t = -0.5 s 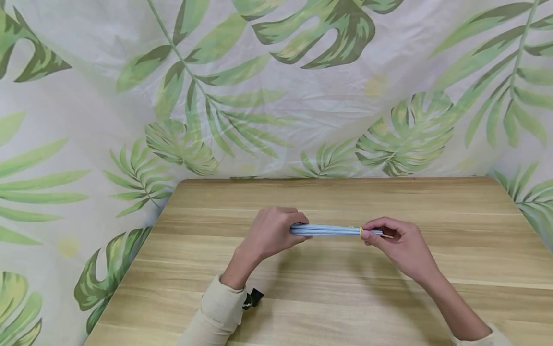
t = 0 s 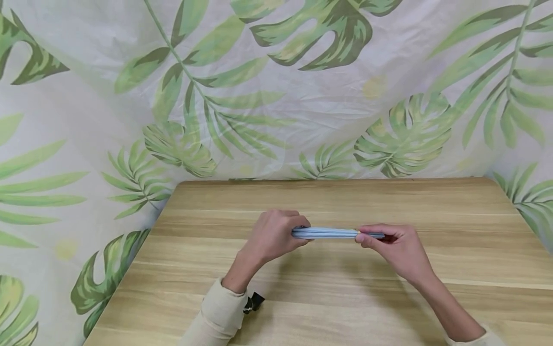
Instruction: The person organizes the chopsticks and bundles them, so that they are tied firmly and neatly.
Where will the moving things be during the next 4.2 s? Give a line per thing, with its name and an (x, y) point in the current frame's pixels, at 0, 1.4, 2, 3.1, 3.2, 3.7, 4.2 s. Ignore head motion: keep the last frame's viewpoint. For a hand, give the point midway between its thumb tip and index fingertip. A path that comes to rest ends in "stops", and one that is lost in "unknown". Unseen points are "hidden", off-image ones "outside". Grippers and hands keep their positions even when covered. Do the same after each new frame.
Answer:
bundle of light blue chopsticks: (329, 234) (332, 235) (335, 239) (341, 233) stops

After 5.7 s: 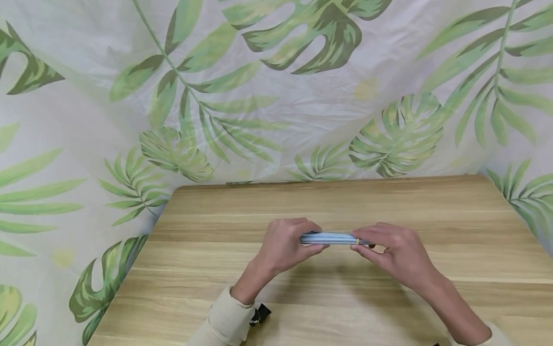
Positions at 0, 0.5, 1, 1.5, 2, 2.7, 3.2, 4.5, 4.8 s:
yellow rubber band: (357, 240) (355, 237) (354, 241) (354, 240) (352, 241) (351, 245) (350, 246) (337, 233) (334, 230)
left hand: (312, 239) (309, 237) (313, 240) (314, 240) (313, 240) (316, 243) (317, 243) (304, 234) (301, 232)
right hand: (341, 242) (344, 240) (337, 244) (341, 244) (342, 244) (335, 245) (334, 245) (353, 235) (357, 232)

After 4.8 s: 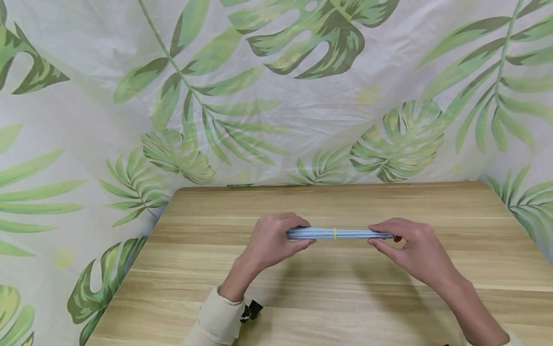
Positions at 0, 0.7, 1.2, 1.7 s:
left hand: (302, 235) (292, 232) (286, 232) (285, 239)

